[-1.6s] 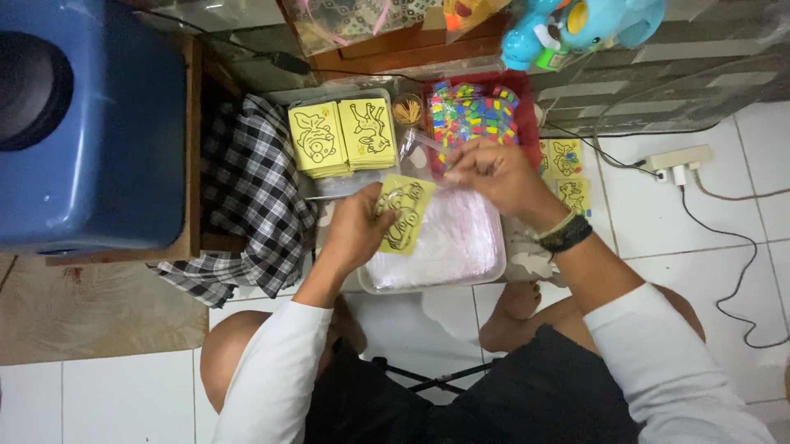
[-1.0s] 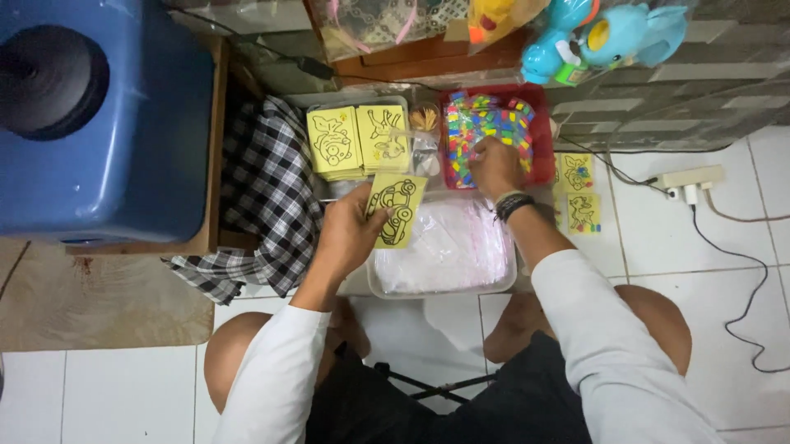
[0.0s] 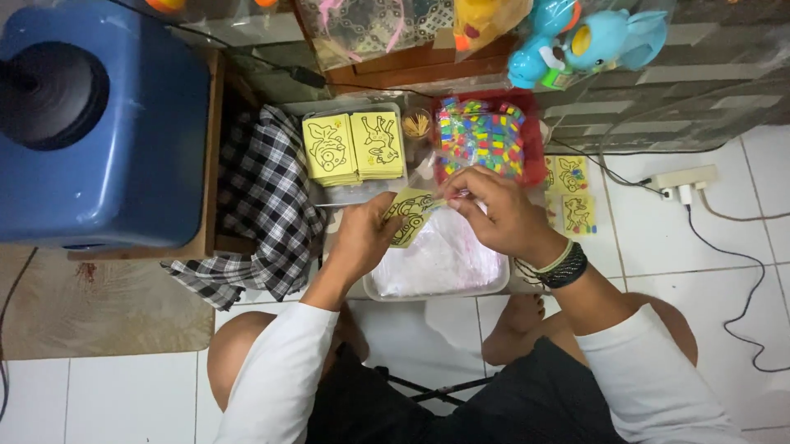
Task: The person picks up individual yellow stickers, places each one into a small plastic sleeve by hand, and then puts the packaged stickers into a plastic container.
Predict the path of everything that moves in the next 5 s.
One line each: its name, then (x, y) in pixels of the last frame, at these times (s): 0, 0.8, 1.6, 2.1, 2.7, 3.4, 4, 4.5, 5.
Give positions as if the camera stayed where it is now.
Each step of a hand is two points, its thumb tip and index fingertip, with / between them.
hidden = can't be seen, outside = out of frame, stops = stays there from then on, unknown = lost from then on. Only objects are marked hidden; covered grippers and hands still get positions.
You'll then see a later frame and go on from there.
yellow car sticker card: (409, 216) (421, 224) (429, 229) (429, 227) (328, 169) (312, 164) (322, 175) (397, 189) (429, 204)
clear plastic zip sleeve: (420, 207) (425, 209) (435, 209) (435, 206) (314, 139) (300, 136) (312, 147) (402, 180) (438, 188)
small multicolored sand packet strip: (447, 197) (436, 209) (438, 219) (444, 241) (359, 171) (338, 172) (346, 181) (382, 202) (414, 220)
wooden toothpick: hidden hidden hidden hidden hidden hidden (426, 110) (457, 161) (459, 185)
left hand: (400, 223)/(400, 208) (413, 230)/(414, 214) (430, 233)/(435, 215) (415, 221)/(418, 222) (317, 157)/(317, 154) (306, 156)/(307, 155) (312, 163)/(315, 155) (385, 194)/(384, 190) (411, 210)/(410, 205)
right hand: (451, 201)/(450, 201) (446, 197)/(441, 192) (446, 195)/(437, 187) (444, 197)/(439, 186) (452, 144)/(447, 135) (407, 124)/(410, 129) (434, 106)/(435, 95) (476, 165)/(483, 163) (468, 184)/(468, 178)

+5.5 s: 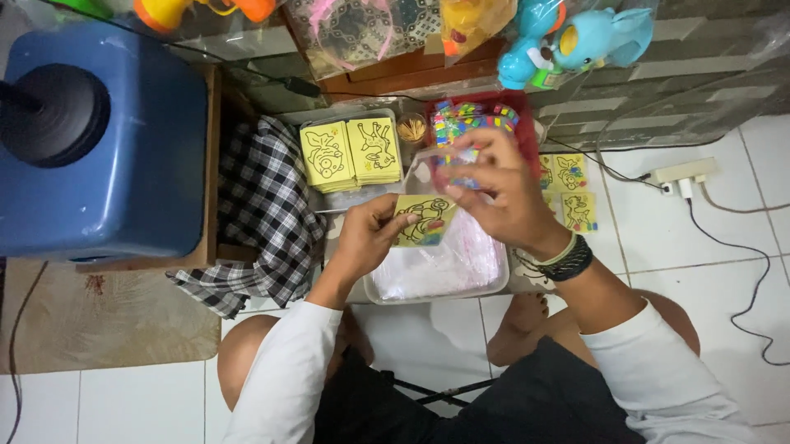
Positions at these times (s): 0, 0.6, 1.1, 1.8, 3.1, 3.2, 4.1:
yellow car sticker card: (422, 221) (420, 224) (424, 222) (415, 217) (420, 216) (418, 213) (608, 162)
clear plastic zip sleeve: (431, 197) (422, 206) (426, 201) (416, 207) (420, 212) (418, 209) (605, 160)
small multicolored sand packet strip: (434, 234) (431, 236) (435, 234) (427, 227) (434, 228) (434, 225) (636, 174)
left hand: (406, 217)/(407, 209) (404, 194)/(413, 184) (405, 208)/(420, 203) (395, 203)/(401, 180) (391, 203)/(393, 194) (387, 199)/(388, 189) (420, 203)/(418, 192)
right hand: (449, 185)/(439, 172) (435, 193)/(432, 203) (456, 175)/(456, 202) (430, 196)/(423, 177) (436, 192)/(436, 182) (434, 198)/(435, 189) (655, 141)/(651, 137)

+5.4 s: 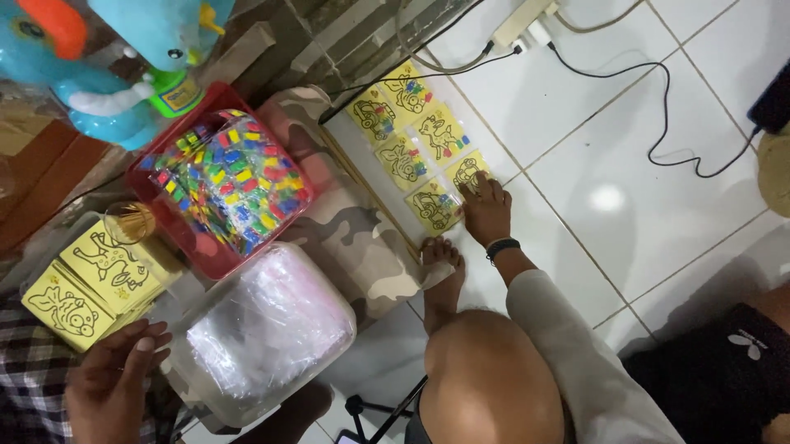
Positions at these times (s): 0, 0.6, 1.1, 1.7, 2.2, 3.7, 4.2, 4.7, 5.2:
clear plastic zip sleeve: hidden hidden hidden (252, 348) (227, 350) outside (67, 429) outside outside
left hand: (146, 340)/(147, 329) (130, 355)/(138, 343) (121, 421)/(116, 397) outside/(52, 438) outside/(51, 439) outside/(78, 396) outside/(85, 432) outside outside/(112, 397)
right hand: (467, 206)/(462, 186) (448, 222)/(440, 199) (331, 229)/(305, 207) (264, 375)/(243, 329) (241, 342)/(243, 335) (115, 424)/(116, 421) outside/(101, 425) (143, 410)/(119, 417) outside/(94, 438)

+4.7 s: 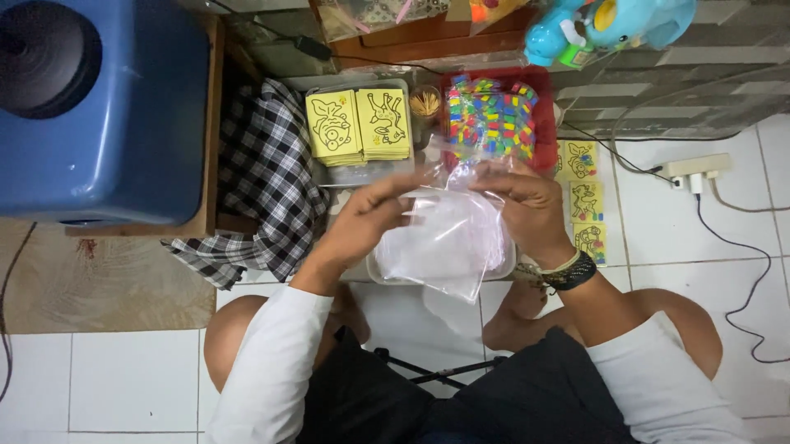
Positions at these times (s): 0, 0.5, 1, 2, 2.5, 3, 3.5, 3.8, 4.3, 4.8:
clear plastic zip sleeve: (451, 237) (441, 214) (440, 222) (443, 231) (427, 241) (448, 258) (435, 227) (428, 217) (285, 157) (278, 155)
left hand: (407, 201)/(428, 176) (434, 221)/(425, 178) (427, 220)/(430, 189) (431, 233)/(433, 202) (434, 231)/(442, 191) (443, 217)/(453, 218) (441, 240)/(438, 206) (399, 216)/(408, 203) (283, 164)/(287, 158) (273, 160)/(283, 154)
right hand: (481, 191)/(475, 183) (474, 203)/(452, 184) (453, 211)/(452, 199) (458, 202)/(464, 174) (480, 255)/(442, 225) (446, 229)/(464, 234) (446, 228)/(452, 227) (450, 190)/(449, 169) (343, 164)/(337, 140) (338, 150)/(344, 149)

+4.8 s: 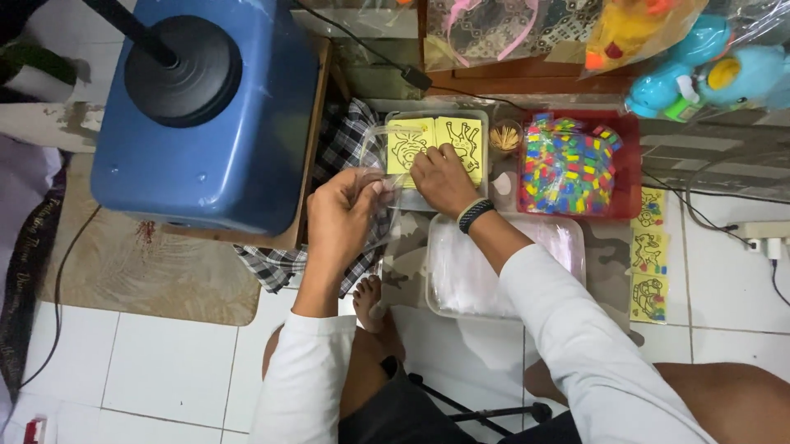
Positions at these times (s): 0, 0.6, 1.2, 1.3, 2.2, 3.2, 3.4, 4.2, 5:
clear plastic zip sleeve: (383, 179) (387, 180) (390, 189) (399, 194) (523, 238) (530, 258) (536, 260) (534, 253) (502, 223)
yellow fish sticker card: (409, 146) (409, 149) (486, 149) (534, 156) (632, 185) (559, 238) (548, 251) (518, 270) (487, 241)
left hand: (378, 183)/(387, 179) (379, 183)/(388, 177) (394, 181)/(398, 176) (405, 184)/(406, 174) (524, 237)/(528, 229) (540, 259)/(546, 243) (549, 259)/(548, 252) (534, 257)/(540, 239) (497, 219)/(503, 206)
right hand: (415, 172)/(420, 173) (418, 171)/(421, 180) (495, 176)/(509, 157) (540, 180)/(555, 161) (688, 194)/(695, 192) (606, 226)/(612, 213) (589, 233)/(592, 226) (583, 222)/(581, 209) (580, 199)/(582, 194)

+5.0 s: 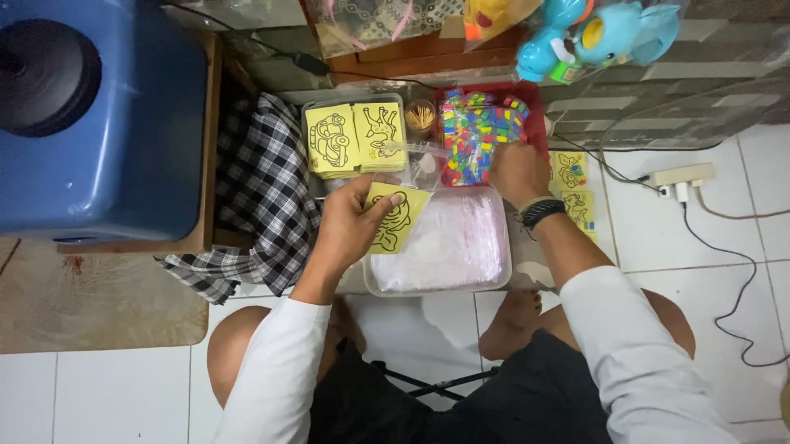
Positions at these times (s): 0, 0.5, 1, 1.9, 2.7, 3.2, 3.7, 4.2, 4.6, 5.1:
clear plastic zip sleeve: (402, 197) (402, 195) (429, 210) (435, 220) (420, 182) (336, 134) (320, 126) (335, 126) (347, 124) (340, 124)
yellow fish sticker card: (395, 217) (398, 213) (419, 223) (429, 233) (411, 200) (335, 163) (321, 154) (333, 153) (346, 152) (341, 150)
small multicolored sand packet strip: hidden (508, 175) (474, 184) (448, 217) (433, 192) (358, 150) (346, 142) (357, 142) (367, 140) (364, 136)
left hand: (397, 195)/(401, 181) (391, 199)/(392, 185) (425, 217)/(425, 201) (440, 221)/(439, 202) (412, 211)/(409, 199) (347, 164)/(342, 160) (331, 154)/(331, 153) (337, 153)/(338, 152) stops
right hand: (494, 168)/(497, 163) (511, 188)/(508, 171) (484, 184)/(477, 179) (461, 205)/(450, 202) (485, 166)/(483, 160) (428, 114)/(425, 111) (414, 117)/(414, 117) (416, 113)/(418, 119) (420, 92)/(422, 90) (420, 104)/(416, 100)

